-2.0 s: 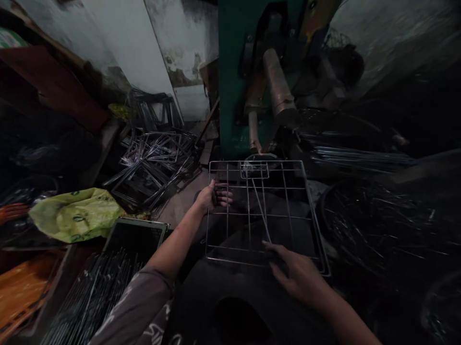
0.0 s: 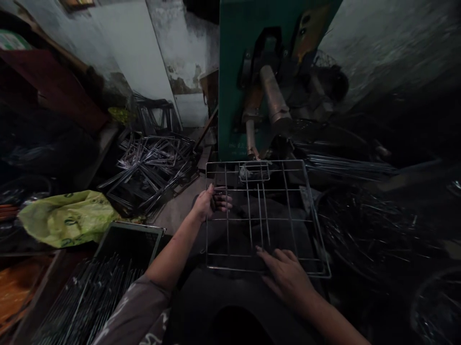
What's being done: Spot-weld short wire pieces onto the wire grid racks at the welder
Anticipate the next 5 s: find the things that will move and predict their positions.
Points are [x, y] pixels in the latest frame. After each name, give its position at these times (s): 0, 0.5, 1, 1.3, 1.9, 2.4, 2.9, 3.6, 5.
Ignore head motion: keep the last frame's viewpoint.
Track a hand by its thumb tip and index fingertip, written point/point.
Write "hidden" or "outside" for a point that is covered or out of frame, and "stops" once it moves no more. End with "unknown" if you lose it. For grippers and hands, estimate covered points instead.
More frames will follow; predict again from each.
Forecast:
wire grid rack with small loop: [264, 215] [262, 215] [258, 215] [256, 209] [261, 198] [263, 193] [264, 192] [255, 173] [233, 139]
straight wire rod: [260, 215] [258, 210] [255, 210] [253, 205] [258, 194] [260, 188] [261, 188] [264, 181] hidden
left hand: [212, 185]/[226, 188] [214, 181]/[227, 185] [212, 180]/[225, 184] [211, 174]/[224, 179] [217, 166]/[230, 172] [218, 159]/[233, 167] [219, 160]/[233, 166] [207, 150]/[222, 153] [195, 132]/[207, 132]
right hand: [270, 272]/[257, 253] [270, 265]/[255, 246] [267, 265]/[251, 246] [263, 257]/[248, 238] [266, 246]/[252, 226] [268, 239]/[254, 221] [269, 237]/[256, 219] [279, 212]/[281, 212] [265, 158]/[267, 158]

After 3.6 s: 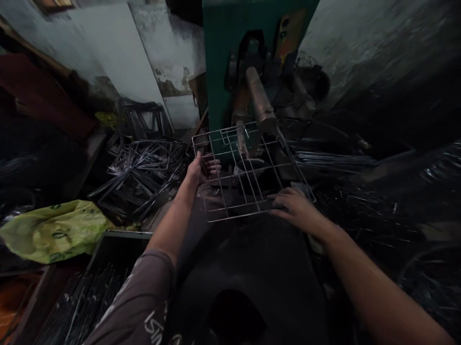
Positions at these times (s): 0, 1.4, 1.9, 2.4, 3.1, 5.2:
wire grid rack with small loop: [246, 172] [224, 140] [224, 142] [212, 155] [205, 158] hidden
left hand: [198, 152]/[213, 154] [185, 134]/[198, 134] [186, 135]/[198, 134] [177, 155]/[188, 152] [164, 161]/[176, 157] unknown
right hand: [271, 208]/[273, 209] [255, 157]/[257, 157] [253, 156]/[253, 155] [272, 136]/[270, 142] [254, 144]/[257, 149] outside

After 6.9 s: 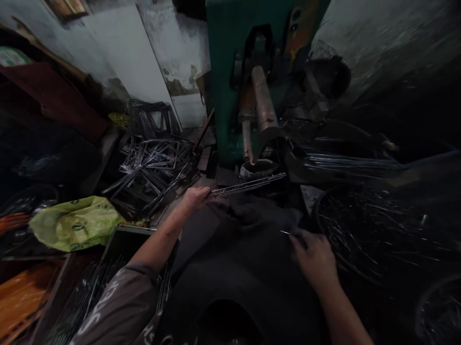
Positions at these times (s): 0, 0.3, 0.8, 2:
wire grid rack with small loop: [247, 185] [241, 183] [236, 183] [236, 176]
short wire piece: [286, 233] [296, 220] [249, 181] [250, 170]
left hand: [214, 194]/[206, 198] [210, 192]/[202, 196] [206, 192]/[198, 196] [207, 186]/[201, 191]
right hand: [294, 234]/[292, 233] [292, 222]/[294, 225] [248, 178]/[253, 180] [247, 168]/[252, 172]

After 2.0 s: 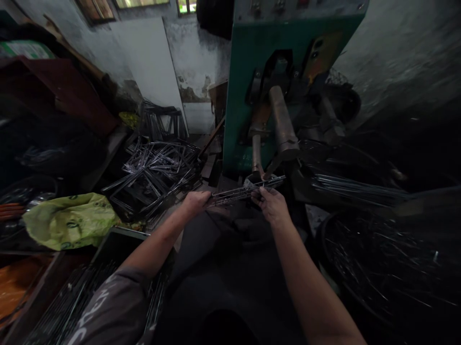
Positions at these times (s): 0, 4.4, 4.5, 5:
wire grid rack with small loop: [245, 192] [270, 197] [276, 196] [275, 193]
left hand: [214, 199]/[207, 202] [235, 206]/[227, 206] stops

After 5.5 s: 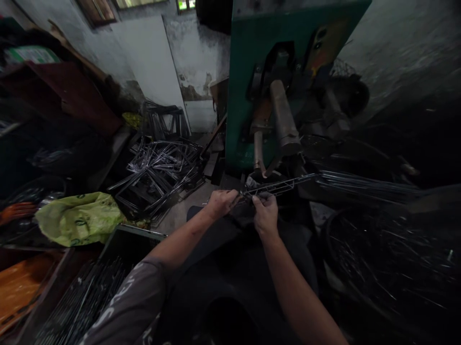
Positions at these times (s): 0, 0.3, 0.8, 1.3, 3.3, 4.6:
wire grid rack with small loop: [277, 187] [279, 180] [282, 175] [281, 178] [202, 204] hidden
short wire piece: [255, 193] [260, 184] [265, 178] [265, 182] hidden hidden
left hand: [241, 198]/[234, 199] [246, 190]/[238, 193] [249, 186]/[243, 188] [251, 185]/[245, 188] [169, 219]/[171, 219] [133, 304]/[145, 301]
right hand: [254, 196]/[261, 196] [259, 188]/[267, 190] [263, 183]/[271, 185] [264, 189]/[267, 189] unknown

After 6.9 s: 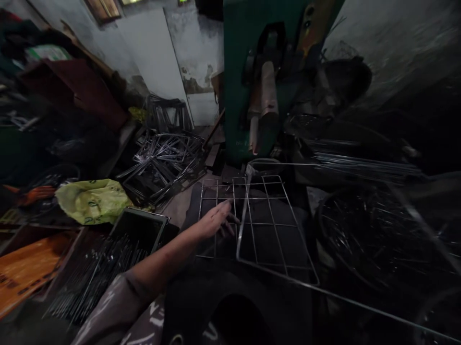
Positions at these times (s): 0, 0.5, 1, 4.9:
left hand: [229, 206]/[232, 200] [200, 211]/[198, 203] [200, 214]/[196, 203] [210, 183]/[215, 191]

